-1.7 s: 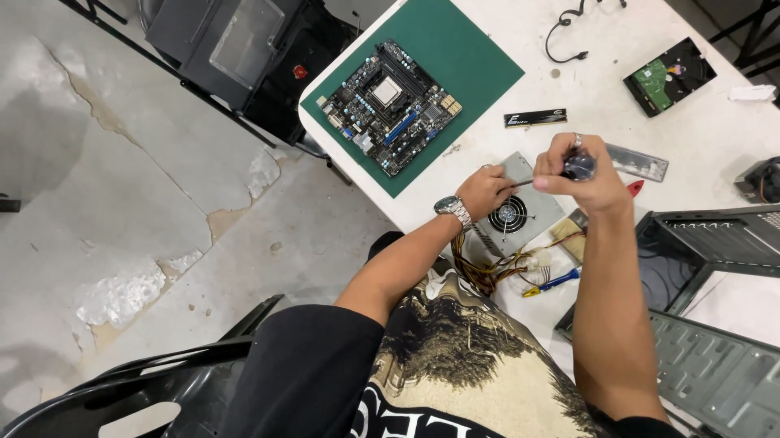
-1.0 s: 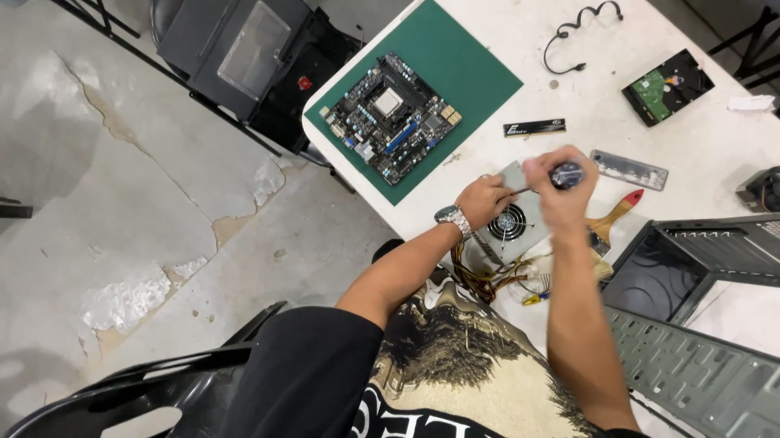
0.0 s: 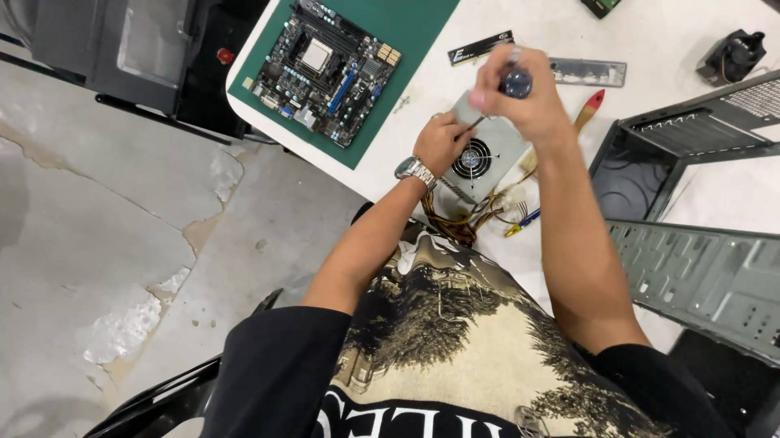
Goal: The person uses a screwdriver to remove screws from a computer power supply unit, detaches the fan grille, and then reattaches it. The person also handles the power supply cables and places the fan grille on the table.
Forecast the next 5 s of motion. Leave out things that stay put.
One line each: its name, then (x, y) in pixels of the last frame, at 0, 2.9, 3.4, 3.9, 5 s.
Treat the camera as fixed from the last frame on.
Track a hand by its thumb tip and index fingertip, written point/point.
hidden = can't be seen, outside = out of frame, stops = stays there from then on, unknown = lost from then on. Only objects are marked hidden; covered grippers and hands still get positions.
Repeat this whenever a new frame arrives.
screwdriver with dark translucent handle: (508, 88) hidden (640, 152) (634, 154) (546, 128)

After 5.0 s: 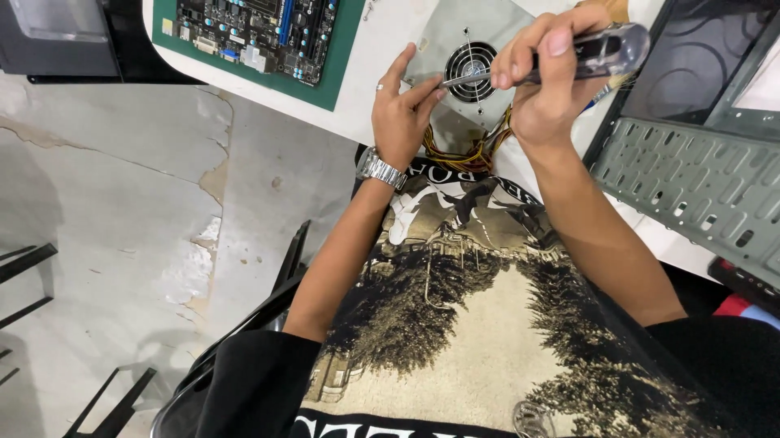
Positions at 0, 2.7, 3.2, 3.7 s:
screwdriver with dark translucent handle: (573, 58) (470, 114) (487, 29) (496, 65)
left hand: (443, 88)/(441, 75) (451, 67)/(442, 67) (449, 71)/(437, 71) (451, 77)/(450, 52)
right hand: (554, 29)/(554, 39) (443, 148)/(454, 123) (445, 62)/(469, 21) (459, 97)/(476, 82)

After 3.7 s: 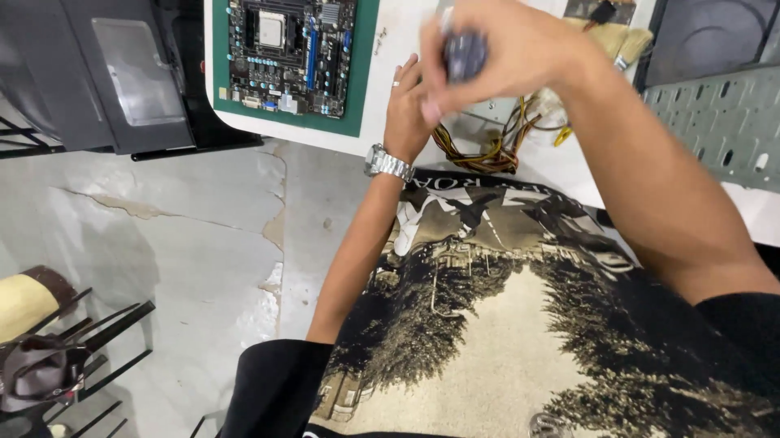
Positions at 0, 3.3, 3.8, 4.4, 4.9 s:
screwdriver with dark translucent handle: (462, 56) hidden hidden (596, 107) (559, 113)
left hand: (453, 91)/(447, 68) (451, 93)/(447, 85) (451, 94)/(446, 87) (432, 28)/(429, 27) (477, 64)/(460, 47)

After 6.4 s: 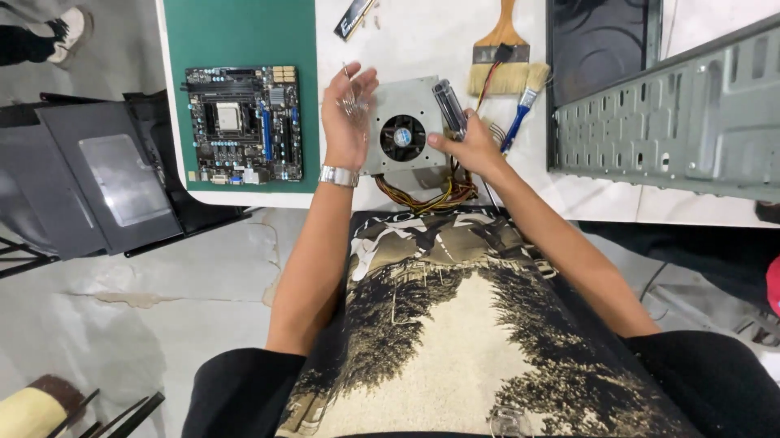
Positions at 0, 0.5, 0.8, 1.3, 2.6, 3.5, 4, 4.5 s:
screwdriver with dark translucent handle: (455, 118) (453, 117) (455, 112) (469, 95) (456, 45) (448, 34) stops
round wire fan grille: (352, 95) (340, 105) (320, 136) (246, 54) (242, 23) stops
left hand: (347, 78)/(356, 67) (329, 88)/(335, 89) (310, 125)/(312, 124) (237, 49)/(226, 45) outside (395, 51)/(391, 20) (381, 42)/(389, 30) (384, 20)/(386, 14)
right hand: (426, 138)/(470, 107) (424, 135)/(446, 130) (427, 136)/(445, 126) (456, 111)/(474, 106) (445, 50)/(477, 25) (435, 35)/(465, 20) (439, 40)/(467, 15) (434, 31)/(465, 16)

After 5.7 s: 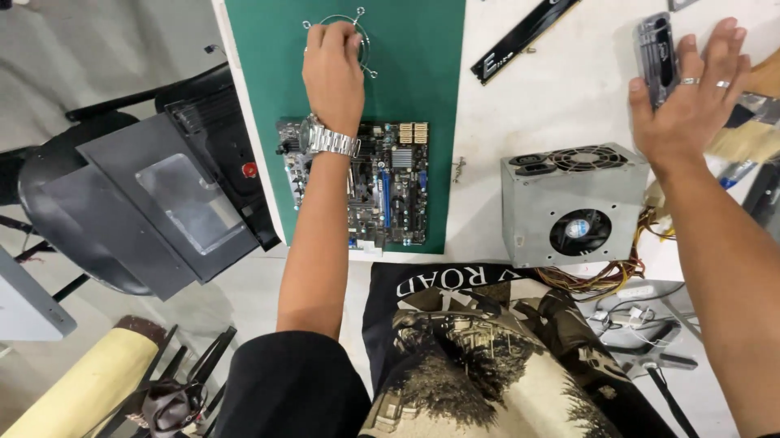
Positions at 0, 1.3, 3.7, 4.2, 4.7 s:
screwdriver with dark translucent handle: (658, 63) (650, 63) (627, 73) (670, 139) (727, 225)
left hand: (350, 36)/(353, 36) (338, 52)/(337, 48) unknown
right hand: (639, 79)/(685, 36) (633, 80)/(678, 31) (608, 81)/(651, 56) unknown

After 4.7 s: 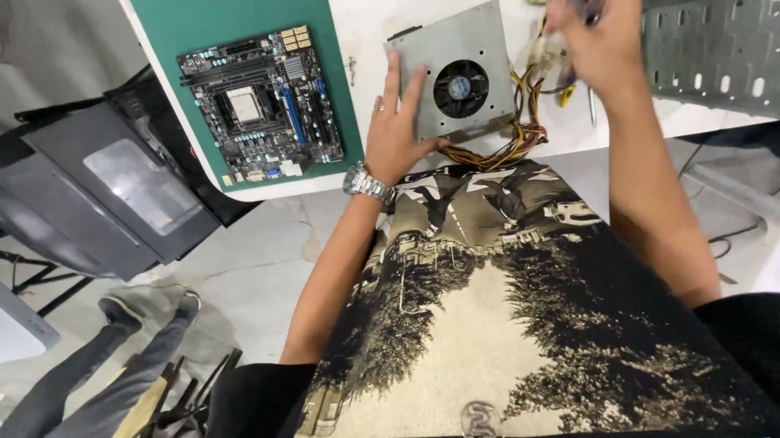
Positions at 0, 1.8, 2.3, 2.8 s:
screwdriver with dark translucent handle: (587, 30) hidden hidden outside

